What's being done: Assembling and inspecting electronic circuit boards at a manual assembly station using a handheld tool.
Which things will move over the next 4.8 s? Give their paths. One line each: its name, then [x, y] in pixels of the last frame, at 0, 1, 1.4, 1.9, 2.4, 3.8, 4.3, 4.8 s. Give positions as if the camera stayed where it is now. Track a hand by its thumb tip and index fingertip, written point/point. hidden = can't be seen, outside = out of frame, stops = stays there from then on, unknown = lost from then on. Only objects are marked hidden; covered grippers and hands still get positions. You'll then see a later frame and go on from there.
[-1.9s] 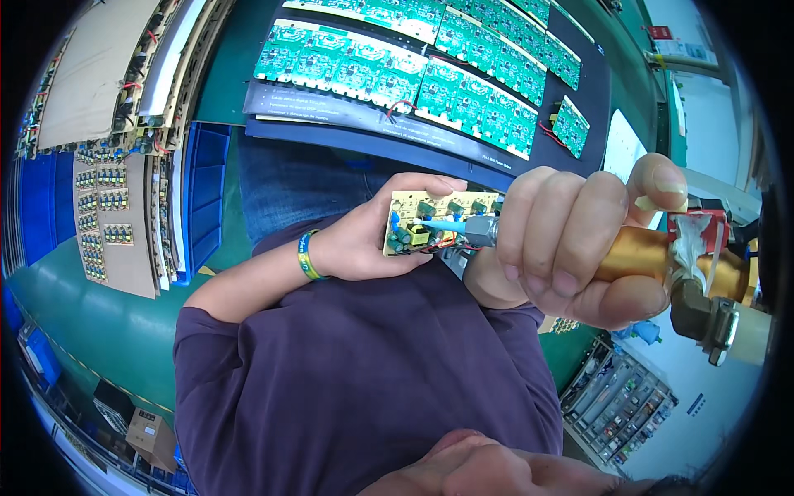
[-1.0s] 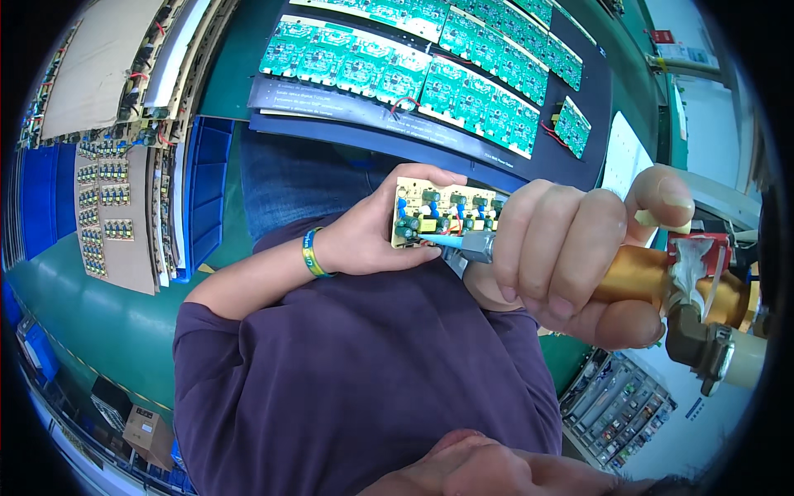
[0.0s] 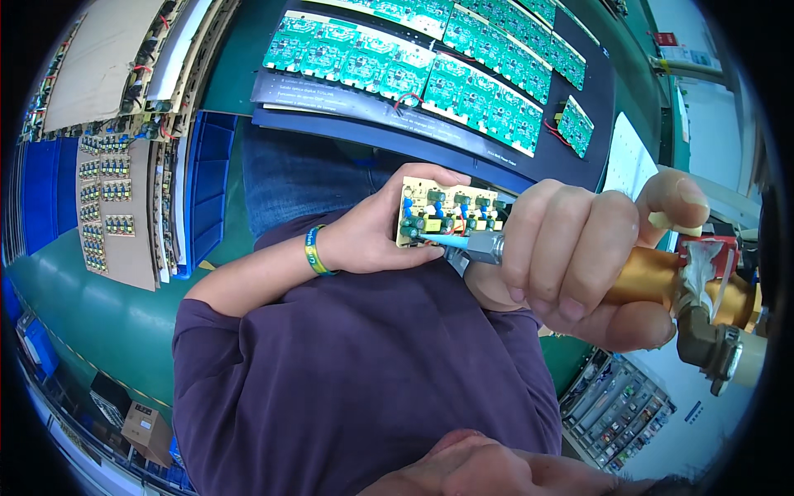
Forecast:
gold glue dispenser with blue nozzle: [645, 278] [677, 253] [663, 221] [655, 208] [650, 199] [647, 183] [646, 187] [642, 205]
long circuit board strip: [454, 213] [415, 220] [43, 134] hidden [70, 62] hidden hidden hidden
left hand: [440, 254]/[458, 180] [401, 266]/[432, 167] unknown
right hand: [650, 350]/[692, 180] [696, 299]/[702, 134] [678, 243]/[676, 134] [669, 227]/[664, 128] [668, 226]/[652, 129] [666, 205]/[648, 125] [658, 204]/[652, 122] [648, 217]/[646, 137]

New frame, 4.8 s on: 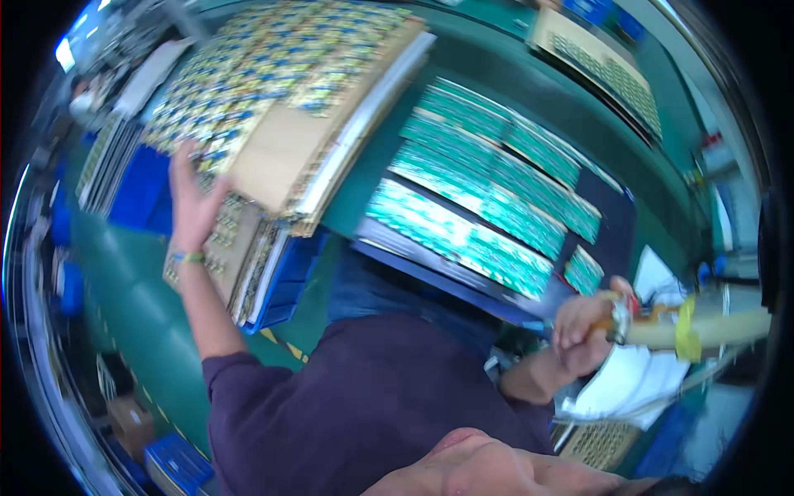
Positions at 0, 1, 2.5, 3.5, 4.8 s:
gold glue dispenser with blue nozzle: [604, 327] [614, 383] [556, 334] [558, 344] hidden
small square circuit board with wires: [583, 272] [603, 296] hidden hidden hidden
left hand: [224, 177]/[197, 140] [591, 318]/[612, 275] unknown
right hand: [603, 335]/[616, 273] [614, 400]/[633, 335] [559, 387]/[567, 293] [560, 397]/[568, 314] unknown

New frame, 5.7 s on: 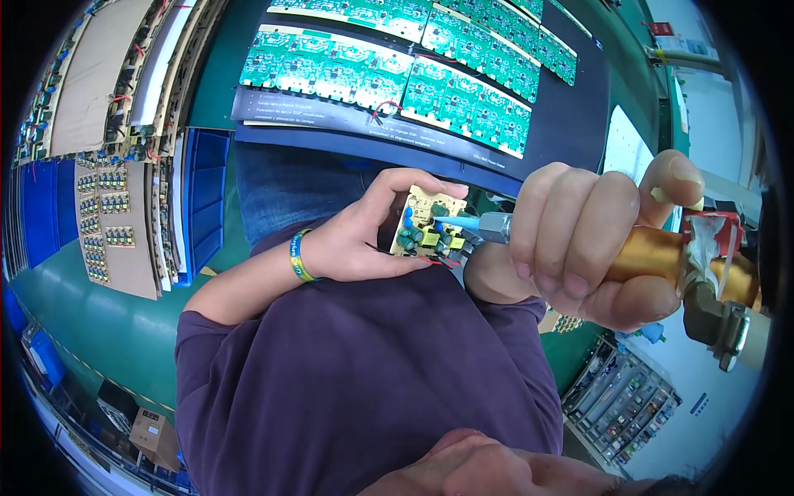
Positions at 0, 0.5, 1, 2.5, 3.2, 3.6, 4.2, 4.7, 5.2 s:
gold glue dispenser with blue nozzle: [648, 255] [646, 254] hidden [647, 258] [632, 268] [634, 268] [640, 262] [661, 247] [656, 228]
small square circuit board with wires: [431, 224] [430, 224] [429, 224] [426, 218] [426, 208] [427, 208] [429, 212] [417, 203] [85, 191]
right hand: [657, 330]/[687, 164] [652, 336]/[682, 190] unknown

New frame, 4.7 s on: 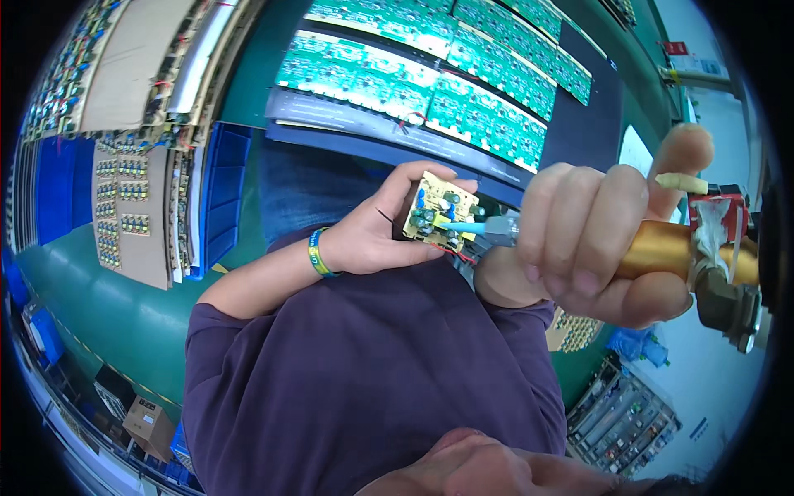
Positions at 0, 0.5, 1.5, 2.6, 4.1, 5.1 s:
gold glue dispenser with blue nozzle: [655, 249] [656, 240] [640, 204] [634, 193] [635, 193] [650, 225]
small square circuit board with wires: [440, 213] [132, 159] [121, 47] [137, 35] [128, 28] [114, 49]
left hand: [441, 254]/[456, 177] [171, 202]/[87, 105] [124, 73]/[99, 36] [122, 71]/outside [111, 59]/outside [220, 234]/[226, 220]
right hand: [680, 324]/[687, 93] [668, 277]/[671, 139] [653, 230]/[637, 111] [647, 218]/[633, 106] [648, 217]/[638, 107] [659, 263]/[660, 139]

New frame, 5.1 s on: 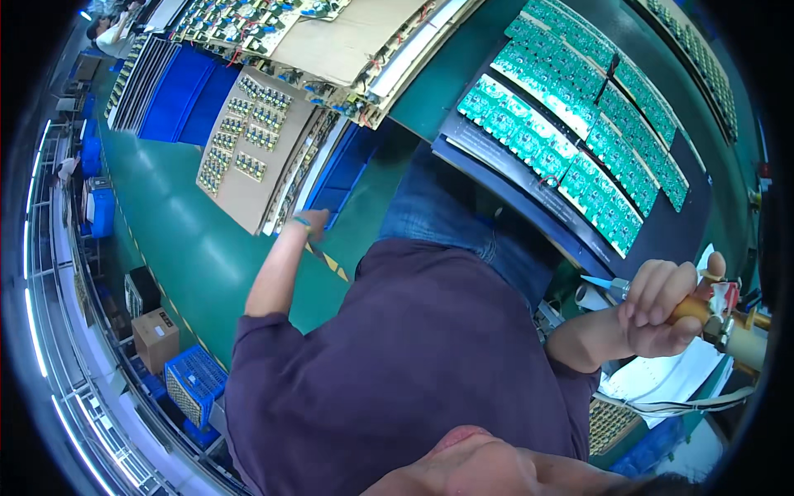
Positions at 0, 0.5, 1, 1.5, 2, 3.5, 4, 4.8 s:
gold glue dispenser with blue nozzle: [692, 310] [680, 323] [688, 315] [686, 372] [680, 373] [678, 316] [680, 323] [684, 313]
small square circuit board with wires: [672, 184] [672, 184] [672, 184] [672, 184] [683, 209] [537, 252] stops
left hand: [334, 209]/[343, 200] [372, 146]/[396, 117] [397, 194]/[409, 155] [624, 237]/[617, 228] [674, 216]/[701, 205] [528, 287]/[555, 221] [526, 288]/[553, 222] unknown
right hand: [691, 341]/[715, 245] [684, 348]/[709, 256] [693, 339]/[716, 254] [680, 392]/[705, 331] [675, 391]/[696, 328] [676, 378]/[704, 274] [677, 379]/[713, 270] [682, 367]/[709, 266]

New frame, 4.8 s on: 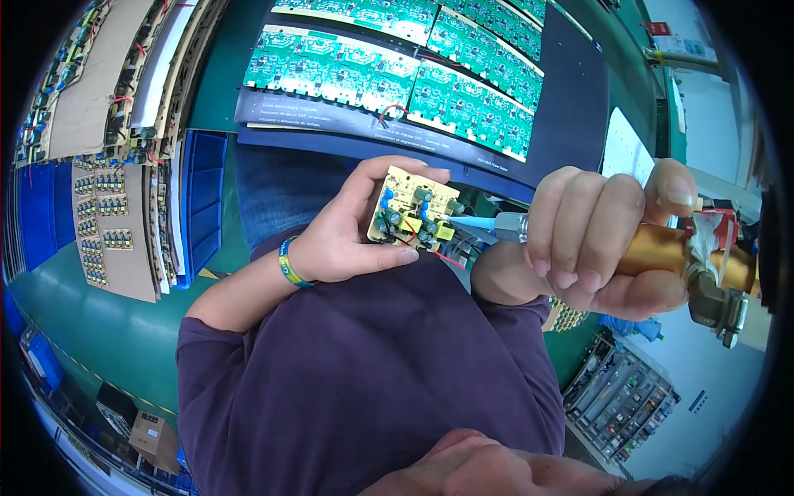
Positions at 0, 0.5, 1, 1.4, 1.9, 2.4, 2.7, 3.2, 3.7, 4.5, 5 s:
gold glue dispenser with blue nozzle: [654, 249] [660, 262] [648, 280] [656, 274] [647, 264] [647, 271] [650, 276] [644, 299] [642, 296] [641, 294] [654, 270]
small square circuit board with wires: [412, 205] [413, 208] [415, 212] [421, 216] [425, 226] [424, 226] [426, 225] [430, 231] [425, 224] [427, 223] [272, 222]
right hand: [665, 315]/[687, 182] [672, 327]/[698, 168] [649, 360]/[690, 221] [661, 342]/[699, 174] [657, 344]/[687, 200] [652, 352]/[686, 218] [657, 351]/[699, 174] [636, 377]/[693, 218] [639, 379]/[693, 225] [647, 365]/[682, 176] [663, 302]/[677, 151]

